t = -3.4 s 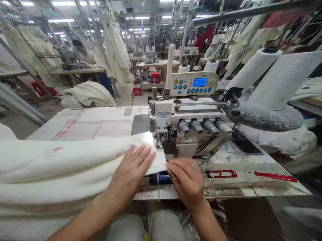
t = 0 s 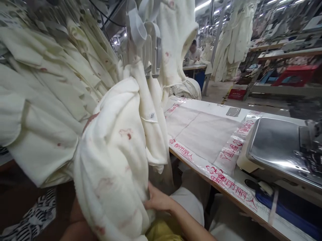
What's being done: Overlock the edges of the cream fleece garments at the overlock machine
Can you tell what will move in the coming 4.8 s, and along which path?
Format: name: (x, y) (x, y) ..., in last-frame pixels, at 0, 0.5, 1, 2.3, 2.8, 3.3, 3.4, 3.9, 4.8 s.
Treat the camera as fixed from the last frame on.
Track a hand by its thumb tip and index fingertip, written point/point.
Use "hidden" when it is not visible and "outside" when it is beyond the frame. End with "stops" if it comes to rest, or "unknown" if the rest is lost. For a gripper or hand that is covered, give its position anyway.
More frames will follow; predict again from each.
cream fleece garment: (116, 157) (103, 140) (188, 136) hidden hidden (246, 169) (230, 156) (226, 163) (243, 173)
right hand: (143, 215)/(142, 185) (161, 144)/(154, 145) unknown

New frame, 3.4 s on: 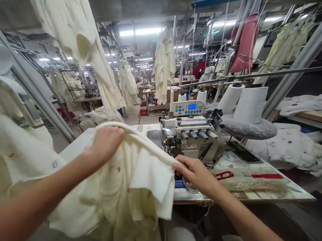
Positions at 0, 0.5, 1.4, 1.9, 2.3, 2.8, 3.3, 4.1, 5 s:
cream fleece garment: (123, 181) (131, 183) (144, 181) (131, 184) (134, 183) (137, 180) (143, 177) (134, 177) (134, 190)
left hand: (124, 137)/(119, 145) (166, 159)/(164, 161) (161, 150)/(160, 153) (163, 176)/(168, 176) (170, 188)/(176, 182) (165, 160)/(164, 158) (160, 150)/(159, 152) (160, 165)/(167, 159) (149, 147)/(154, 139)
right hand: (174, 166)/(177, 175) (175, 158)/(176, 161) (178, 156)/(177, 156) (171, 176)/(170, 181) (175, 184)/(172, 189) (181, 179)/(175, 178) (183, 174)/(176, 172) (180, 169)/(176, 168) (173, 176)/(169, 173)

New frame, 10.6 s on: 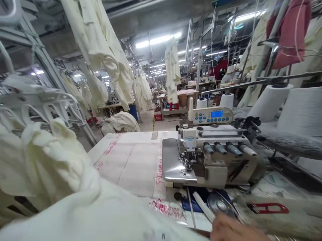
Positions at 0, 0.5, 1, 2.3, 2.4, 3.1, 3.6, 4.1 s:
cream fleece garment: hidden (108, 182) (124, 183) (133, 183) (134, 182) (134, 177) (134, 183) (132, 182)

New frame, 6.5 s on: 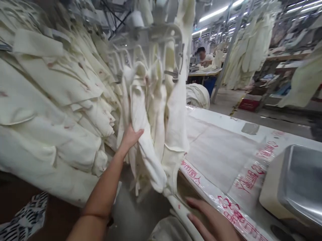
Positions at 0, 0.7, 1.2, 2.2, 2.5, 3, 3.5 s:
cream fleece garment: (148, 144) (233, 193) (207, 144) (235, 163) (219, 161) (240, 173) (230, 164)
left hand: (141, 128)/(135, 122) outside outside outside outside unknown

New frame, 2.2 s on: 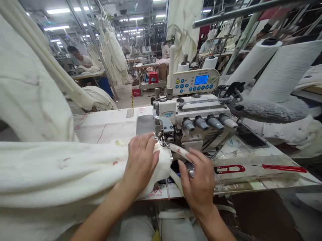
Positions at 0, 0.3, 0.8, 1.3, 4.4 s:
cream fleece garment: (80, 174) (77, 179) (78, 186) (79, 178) hidden
left hand: (155, 154)/(158, 149) (157, 184)/(164, 177) (167, 199)/(174, 193) (154, 145)/(151, 145) unknown
right hand: (180, 162)/(180, 155) (164, 180)/(162, 181) (175, 199)/(168, 201) (182, 183)/(173, 183) outside

